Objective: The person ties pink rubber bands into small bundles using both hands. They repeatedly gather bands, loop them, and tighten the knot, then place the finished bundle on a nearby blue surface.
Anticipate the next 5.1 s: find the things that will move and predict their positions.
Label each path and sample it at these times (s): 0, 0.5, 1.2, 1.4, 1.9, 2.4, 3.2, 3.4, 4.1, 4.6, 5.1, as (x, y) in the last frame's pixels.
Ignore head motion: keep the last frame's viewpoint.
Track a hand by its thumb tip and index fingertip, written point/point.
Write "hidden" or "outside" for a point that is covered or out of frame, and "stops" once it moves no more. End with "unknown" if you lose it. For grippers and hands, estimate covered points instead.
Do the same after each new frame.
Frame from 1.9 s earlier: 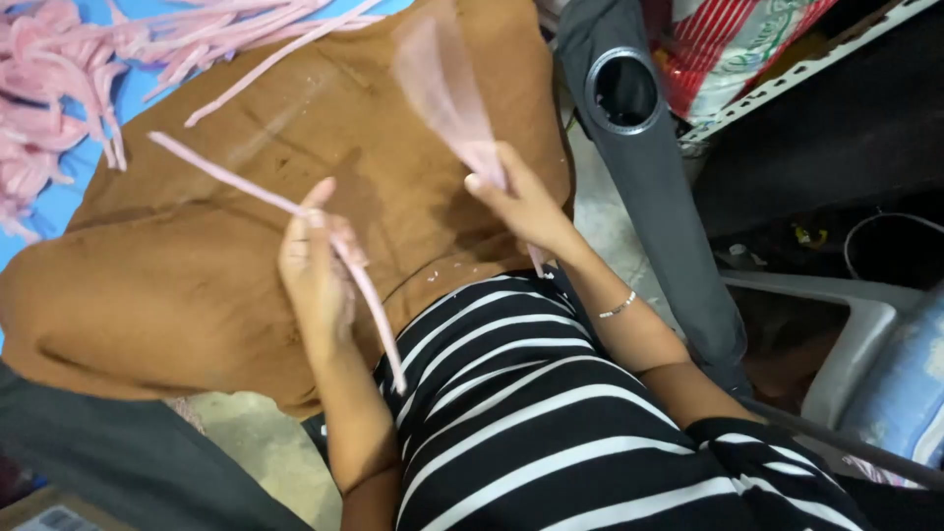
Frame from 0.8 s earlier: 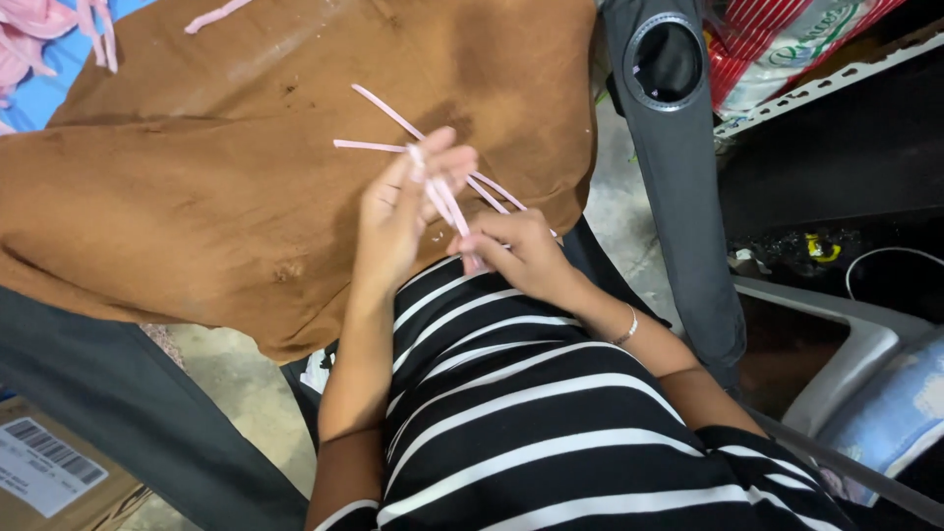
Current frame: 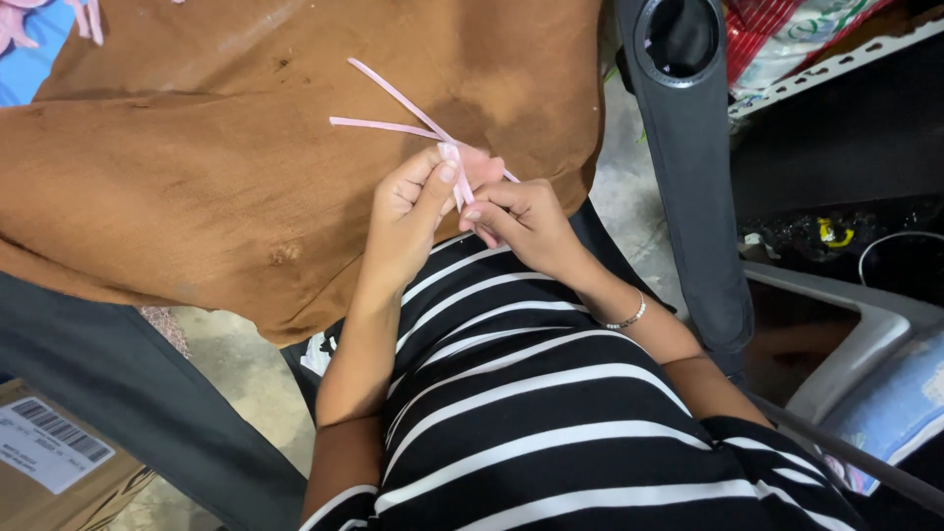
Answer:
pink fuzzy strip: (460, 184) (426, 150) (451, 134) (455, 121) (445, 116) (442, 114) (475, 153) (478, 148) (471, 150) (480, 131) (491, 142)
left hand: (452, 161)/(478, 150) (392, 104)/(406, 103) (425, 75)/(447, 76) (428, 67)/(455, 68) (414, 62)/(440, 59) (435, 85)/(457, 86) (453, 102)/(473, 118) (468, 116)/(493, 117) (467, 119)/(498, 125) (478, 115)/(499, 131) (497, 139)/(519, 135)
right hand: (464, 203)/(473, 237) (473, 204)/(456, 214) (480, 205)/(476, 197) (488, 179)/(487, 172) (489, 179)/(499, 172) (524, 190)/(507, 165) (489, 182)/(479, 190) (481, 173)/(480, 172) (471, 173)/(474, 157) (480, 151)/(480, 117) (481, 149)/(474, 137)

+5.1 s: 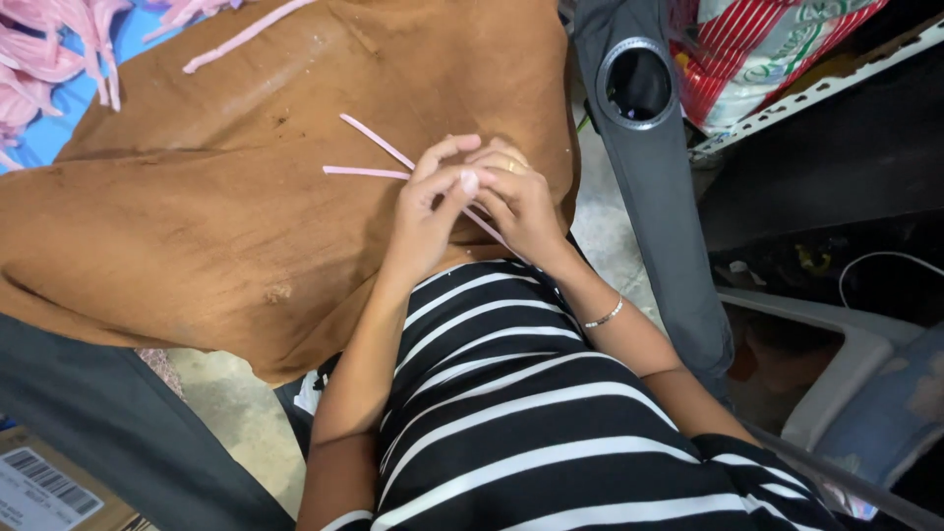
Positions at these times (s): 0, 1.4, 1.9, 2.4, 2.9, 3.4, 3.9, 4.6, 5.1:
pink fuzzy strip: (468, 181) (449, 206) (455, 200) (419, 213) (394, 212) (376, 196) (426, 172) (450, 185) (381, 161)
pink fuzzy strip: (416, 170) (416, 170) (416, 170) (416, 170) (410, 175) (409, 216) (473, 244) (478, 208) (428, 191)
left hand: (472, 179)/(492, 174) (449, 200)/(450, 170) (458, 210)/(475, 193) (417, 214)/(430, 180) (410, 215)/(406, 187) (376, 177)/(385, 165) (439, 163)/(453, 148) (460, 182)/(486, 161) (373, 146)/(400, 152)
right hand: (458, 188)/(452, 178) (447, 223)/(438, 227) (449, 222)/(445, 233) (436, 228)/(428, 225) (467, 222)/(472, 206) (455, 283)/(454, 284) (478, 243)/(481, 256) (478, 228)/(492, 260) (476, 222)/(459, 240)

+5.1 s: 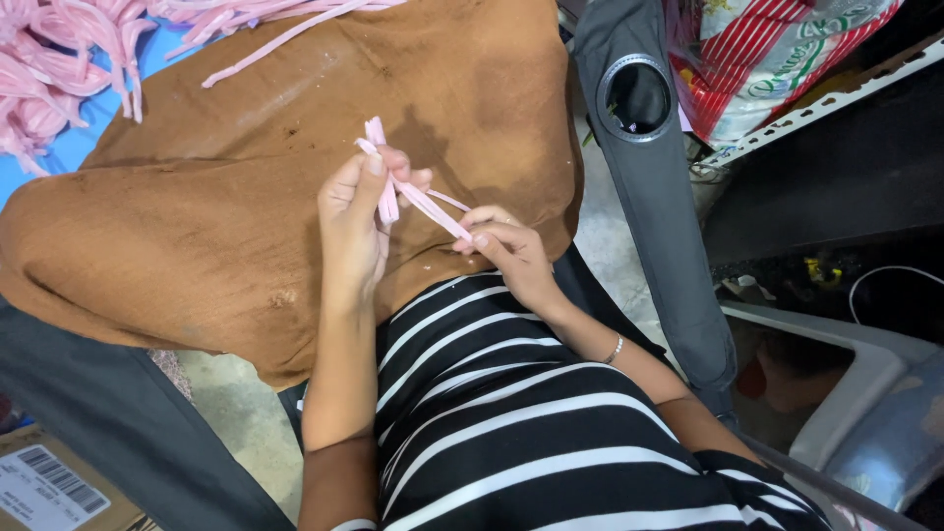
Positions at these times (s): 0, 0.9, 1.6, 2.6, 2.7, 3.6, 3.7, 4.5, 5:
pink fuzzy strip: (382, 173) (399, 155) (408, 152) (454, 186) (454, 186) (479, 186) (474, 185) (449, 188) (470, 194)
pink fuzzy strip: (425, 202) (442, 192) (443, 205) (469, 189) (471, 186) (492, 197) (496, 199) (479, 204) (481, 185)
left hand: (375, 158)/(401, 165) (408, 137)/(433, 145) (415, 140)/(438, 143) (474, 180)/(489, 168) (470, 179)/(487, 167) (490, 203)/(497, 203) (496, 207)/(502, 180) (472, 215)/(483, 191) (488, 192)/(511, 188)
right hand: (475, 233)/(458, 250) (476, 241)/(483, 216) (470, 255)/(476, 216) (473, 214)/(490, 192) (471, 214)/(494, 190) (492, 193)/(495, 203) (505, 187)/(505, 192) (517, 199)/(525, 214) (492, 204)/(499, 202)

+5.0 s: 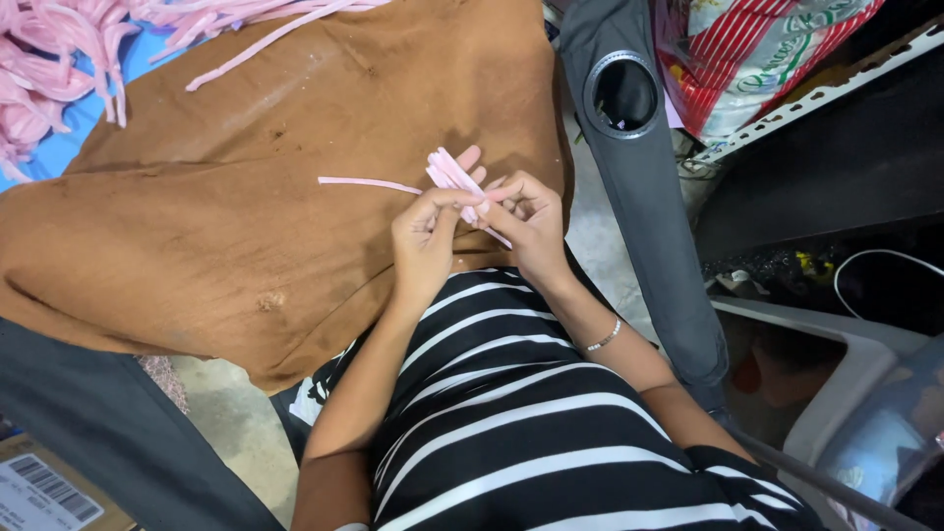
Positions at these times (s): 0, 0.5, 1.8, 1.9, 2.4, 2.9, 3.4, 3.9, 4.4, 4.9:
pink fuzzy strip: (454, 192) (461, 188) (353, 190) (375, 212) (397, 196) (434, 210) (438, 216) (367, 201) (363, 197) (352, 177)
pink fuzzy strip: (463, 181) (467, 183) (359, 187) (380, 209) (401, 193) (442, 209) (445, 214) (375, 200) (370, 194) (361, 174)
pink fuzzy strip: (431, 196) (431, 196) (433, 197) (434, 191) (422, 212) (463, 225) (465, 232) (417, 228) (414, 221) (414, 213)
left hand: (471, 189)/(494, 185) (478, 197)/(492, 171) (365, 191)/(362, 160) (374, 202)/(391, 192) (396, 183)/(408, 176) (463, 208)/(470, 209) (470, 222)/(477, 203) (372, 195)/(387, 193) (378, 189)/(391, 189) (356, 170)/(369, 174)
right hand: (478, 202)/(486, 199) (475, 210)/(483, 207) (480, 233)/(473, 241) (474, 228)/(471, 233) (475, 267)/(461, 273) (474, 243)/(477, 265) (474, 243)/(468, 258) (461, 255)/(456, 274) (463, 247)/(456, 234) (463, 247)/(464, 223)

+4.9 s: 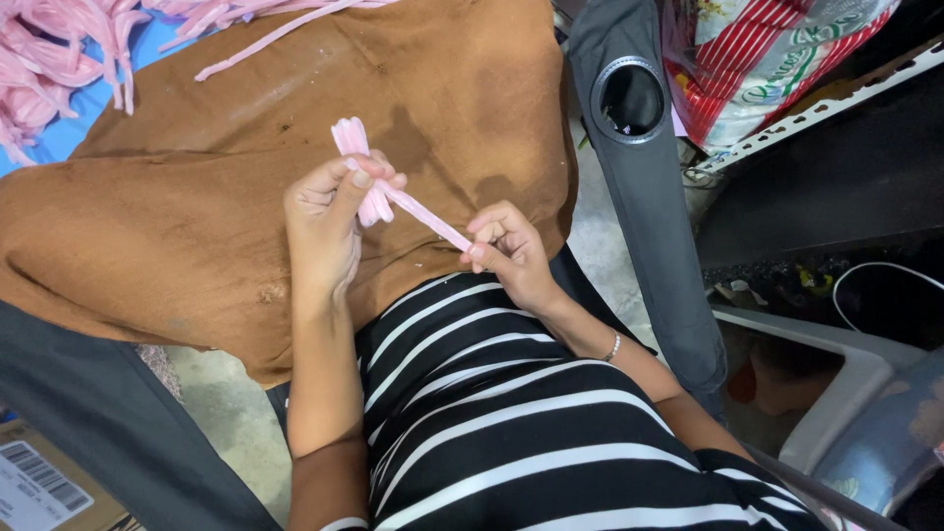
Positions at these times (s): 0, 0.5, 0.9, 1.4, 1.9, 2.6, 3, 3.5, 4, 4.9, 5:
pink fuzzy strip: (360, 173) (368, 174) (425, 182) (430, 197) (444, 212) (462, 219) (469, 219) (508, 231) (492, 262) (528, 255) (506, 242)
pink fuzzy strip: (369, 170) (376, 171) (432, 181) (438, 197) (452, 212) (470, 219) (476, 218) (514, 229) (496, 262) (532, 255) (510, 242)
pink fuzzy strip: (419, 211) (426, 210) (459, 211) (497, 202) (503, 204) (510, 213) (517, 221) (492, 226) (546, 199) (583, 169) (547, 141)
left hand: (364, 166)/(376, 170) (387, 170)/(397, 173) (448, 172)/(458, 162) (444, 202)/(456, 188) (462, 220)/(477, 210) (475, 229)/(496, 227) (472, 229)/(502, 235) (495, 255)/(533, 257) (490, 266)/(516, 271) (529, 263)/(552, 260) (507, 248)/(532, 246)
right hand: (467, 246)/(469, 223) (483, 236)/(485, 214) (448, 230)/(451, 194) (506, 206)/(505, 196) (520, 211)/(515, 205) (530, 215)/(528, 214) (540, 222)/(540, 224) (511, 227)/(508, 219) (565, 173)/(548, 188) (630, 98)/(598, 103) (588, 151)/(550, 100)

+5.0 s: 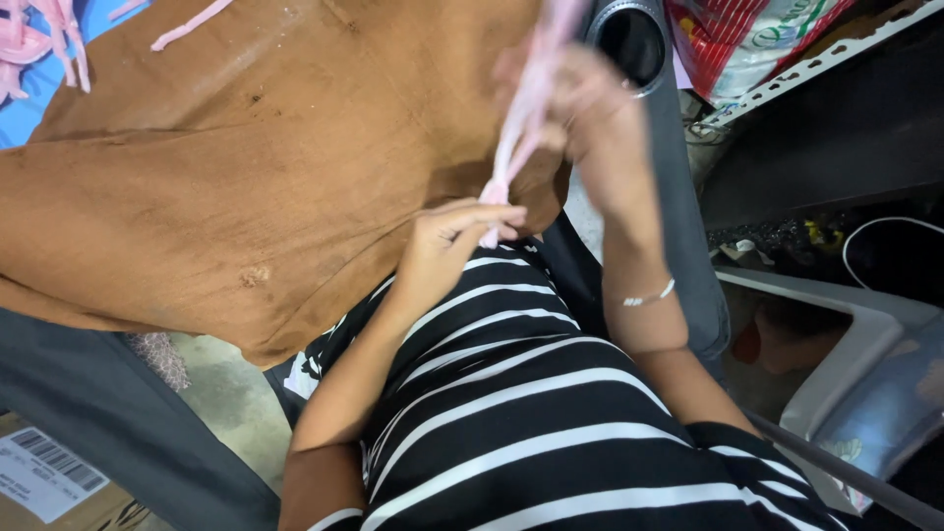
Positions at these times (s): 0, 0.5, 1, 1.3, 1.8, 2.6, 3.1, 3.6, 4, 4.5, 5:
pink fuzzy strip: (491, 211) (479, 207) (470, 194) (467, 198) (468, 202) (461, 208) (432, 210) (367, 190) (350, 200) (327, 214) (330, 230)
pink fuzzy strip: (496, 211) (482, 207) (475, 194) (470, 198) (471, 202) (464, 208) (435, 212) (370, 191) (353, 200) (330, 214) (334, 229)
pink fuzzy strip: (529, 96) (521, 99) (518, 99) (508, 101) (499, 98) (494, 92) (517, 139) (457, 144) (511, 271) (479, 259) (457, 191)
left hand: (492, 217)/(520, 214) (479, 213)/(508, 209) (470, 206)/(496, 203) (466, 209)/(492, 207) (467, 212)/(493, 205) (463, 220)/(483, 219) (456, 204)/(459, 198) (385, 180)/(395, 174) (439, 239)/(443, 242) (395, 227)/(400, 227) (369, 236)/(372, 243)
right hand: (573, 105)/(531, 47) (477, 177)/(462, 176) (480, 168)/(461, 185) (476, 174)/(463, 180) (473, 176)/(461, 185) (459, 176)/(454, 187) (464, 174)/(456, 182) (670, 78)/(656, 74) (464, 257)/(458, 275) (438, 234)/(430, 241) (372, 239)/(382, 241)

